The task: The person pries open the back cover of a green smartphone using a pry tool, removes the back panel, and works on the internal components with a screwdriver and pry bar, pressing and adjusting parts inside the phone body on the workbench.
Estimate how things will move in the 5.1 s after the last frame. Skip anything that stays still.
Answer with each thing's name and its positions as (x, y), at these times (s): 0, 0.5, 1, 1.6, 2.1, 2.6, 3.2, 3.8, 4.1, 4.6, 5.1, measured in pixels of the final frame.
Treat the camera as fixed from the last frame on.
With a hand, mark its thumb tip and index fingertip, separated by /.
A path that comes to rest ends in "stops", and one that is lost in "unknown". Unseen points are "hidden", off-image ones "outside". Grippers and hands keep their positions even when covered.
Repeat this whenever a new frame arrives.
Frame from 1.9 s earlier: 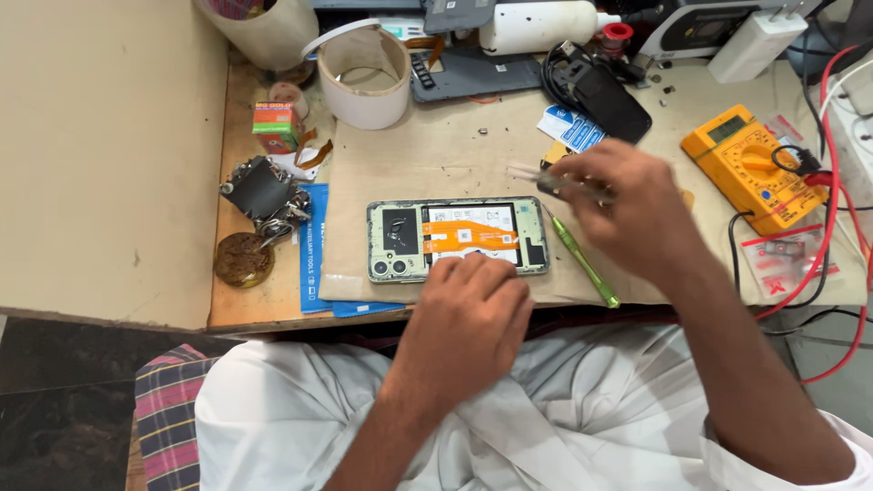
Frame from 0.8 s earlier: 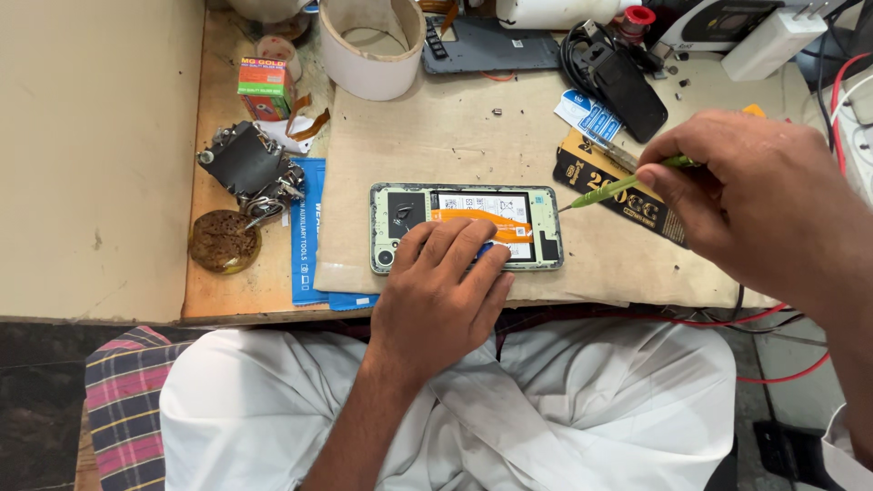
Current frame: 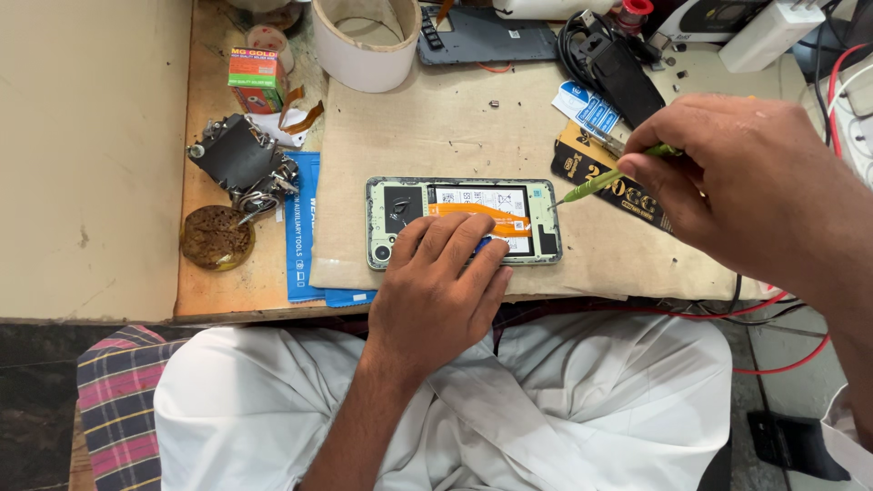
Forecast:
green screwdriver: (617, 175) (614, 177) (597, 177) (588, 183) (597, 163) (586, 184) (598, 177) (666, 171) (620, 136) (634, 142) (647, 136)
left hand: (504, 271)/(495, 246) (504, 271)/(495, 246) (504, 271)/(493, 246) (549, 220)/(544, 188) (591, 199)/(560, 180) (503, 189)/(494, 170) (522, 213)/(521, 194) (520, 199)/(522, 199) (511, 201)/(517, 200) (466, 129)/(456, 123) (528, 263)/(516, 232)
right hand: (625, 169)/(639, 156) (622, 169)/(638, 155) (605, 145)/(669, 190) (580, 160)/(659, 185) (582, 189)/(609, 170) (577, 198)/(577, 156) (588, 176)/(578, 157) (642, 181)/(653, 167) (609, 161)/(613, 129) (618, 160)/(623, 130) (660, 157)/(659, 139)

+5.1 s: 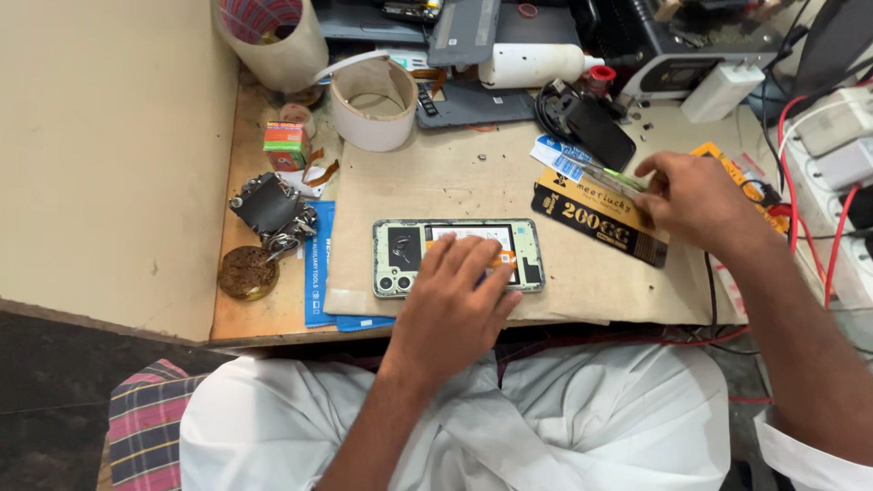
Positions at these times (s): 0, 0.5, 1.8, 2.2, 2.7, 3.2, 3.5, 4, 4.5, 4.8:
green screwdriver: (625, 180) (650, 169) (589, 239) (587, 238) (561, 248) (566, 244) (568, 233) (569, 222) (607, 223) (668, 184)
left hand: (519, 294)/(507, 267) (516, 298)/(508, 279) (520, 299)/(512, 280) (520, 298)/(512, 280) (519, 300)/(513, 279) (518, 299)/(511, 275) (518, 296)/(511, 273) (519, 296)/(512, 273) (526, 264)/(521, 258) (515, 258)/(518, 259)
right hand: (642, 198)/(640, 182) (653, 194)/(651, 172) (597, 251)/(597, 240) (598, 249)/(597, 238) (568, 241)/(621, 247) (556, 261)/(559, 231) (547, 253)/(534, 224) (549, 230)/(553, 207) (603, 232)/(601, 211) (659, 191)/(664, 176)

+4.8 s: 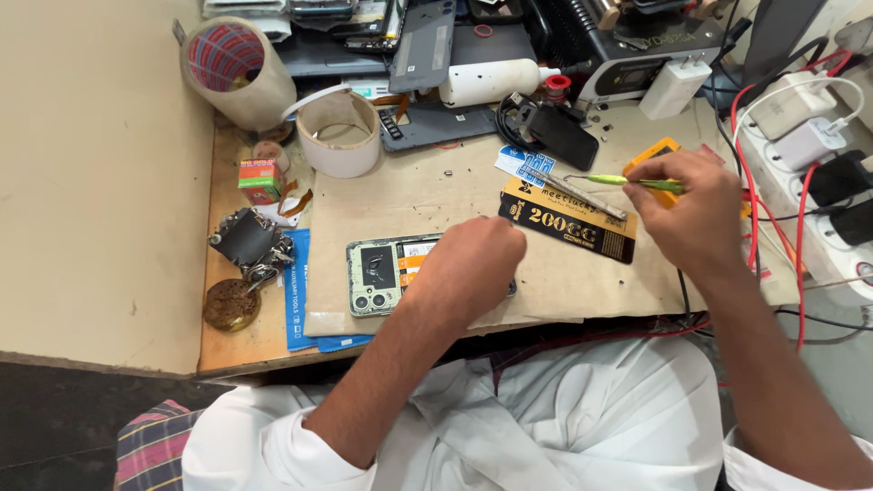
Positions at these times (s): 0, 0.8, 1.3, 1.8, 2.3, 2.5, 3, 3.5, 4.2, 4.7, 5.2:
green screwdriver: (630, 181) (611, 191) (611, 191) (611, 191) (611, 191) (611, 191) (611, 191) (611, 191) (611, 191) (603, 181) (552, 256)
metal tweezers: (584, 198) (570, 251) (540, 266) (546, 264) (542, 263) (545, 259) (547, 258) (545, 261) (522, 205) (560, 217) (560, 217)
left hand: (493, 266)/(496, 266) (469, 239)/(463, 236) (442, 258)/(436, 255) (441, 258)/(437, 256) (442, 259)/(437, 256) (442, 258)/(438, 256) (442, 259)/(437, 255) (442, 258)/(437, 256) (441, 258)/(436, 254) (447, 265)/(438, 260) (491, 315)/(487, 293)
right hand: (625, 188)/(628, 174) (573, 259)/(566, 247) (563, 274)/(551, 261) (571, 272)/(559, 257) (566, 271)/(555, 258) (566, 268)/(556, 253) (573, 268)/(557, 254) (565, 267)/(551, 253) (532, 220)/(523, 200) (626, 200)/(631, 189) (568, 267)/(576, 250)

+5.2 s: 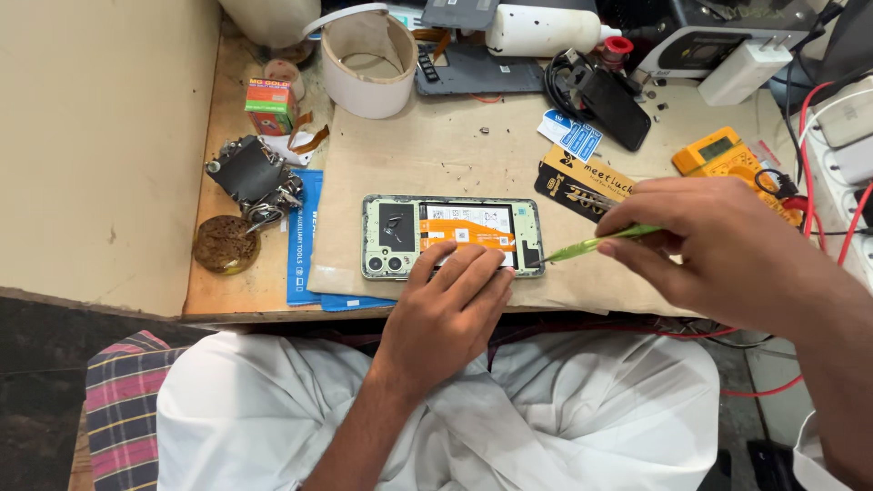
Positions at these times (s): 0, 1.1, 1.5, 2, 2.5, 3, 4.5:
green screwdriver: (600, 243) (538, 264) (558, 260) (544, 268) (571, 261) (550, 264) (636, 179)
metal tweezers: (593, 199) (593, 199) (593, 199) (593, 199) hidden hidden (552, 275)
left hand: (507, 294)/(507, 271) (489, 303)/(489, 287) (490, 302)/(489, 285) (491, 301)/(491, 284) (492, 300)/(491, 281) (492, 301)/(491, 282) (500, 291)/(499, 272)
right hand: (604, 256)/(613, 238) (557, 265)/(628, 284) (556, 276)/(560, 239) (578, 272)/(625, 274) (579, 267)/(581, 215) (578, 255)/(571, 229) (596, 293)/(568, 262)

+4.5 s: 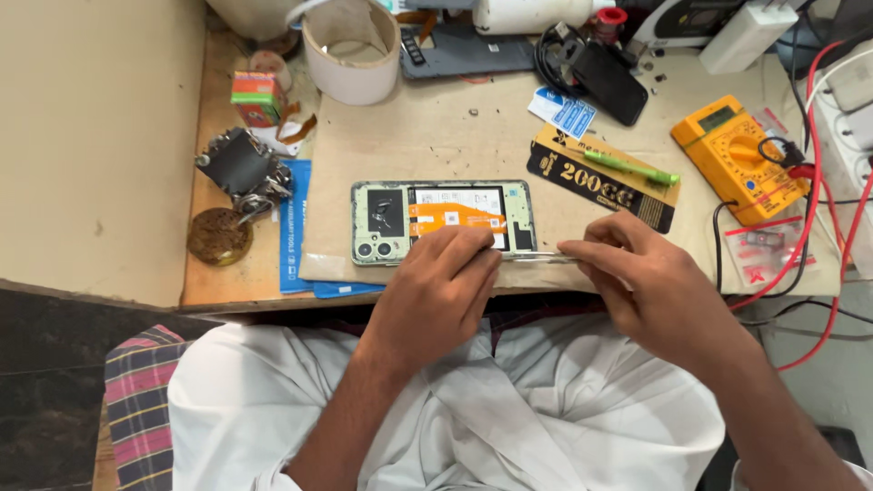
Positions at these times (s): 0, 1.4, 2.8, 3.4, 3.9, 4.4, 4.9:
right hand: (596, 273)/(566, 243) (596, 280)/(558, 247) (572, 281)/(557, 258) stops

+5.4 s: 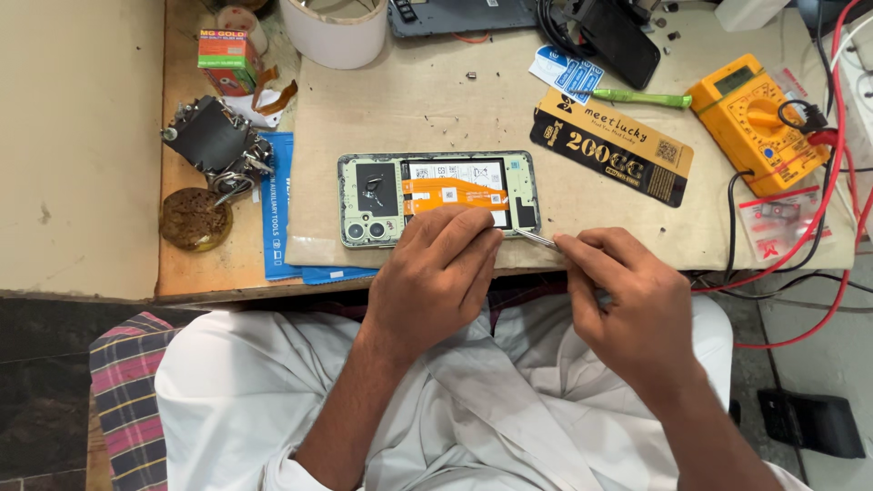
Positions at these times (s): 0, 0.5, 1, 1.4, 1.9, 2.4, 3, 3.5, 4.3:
green screwdriver: (640, 98) (640, 98) (642, 95) (688, 82) (601, 185) (601, 189) (591, 205) (590, 218) (552, 224)
metal tweezers: (542, 240) (523, 135) (589, 147) stops
left hand: (496, 248)/(494, 230) (498, 248)/(496, 228) (499, 248)/(496, 231) (499, 250)/(496, 232) (500, 247)/(497, 233) (501, 247)/(497, 233) (501, 246)/(498, 233) (499, 261)/(510, 236) (500, 261)/(513, 233)
right hand: (572, 264)/(559, 238) (541, 156)/(528, 130) (642, 111)/(641, 86) (696, 91)/(698, 59) (612, 188)/(628, 164) (612, 195)/(628, 171) (593, 207)/(616, 188) (584, 226)/(630, 223) (582, 238)/(638, 248)

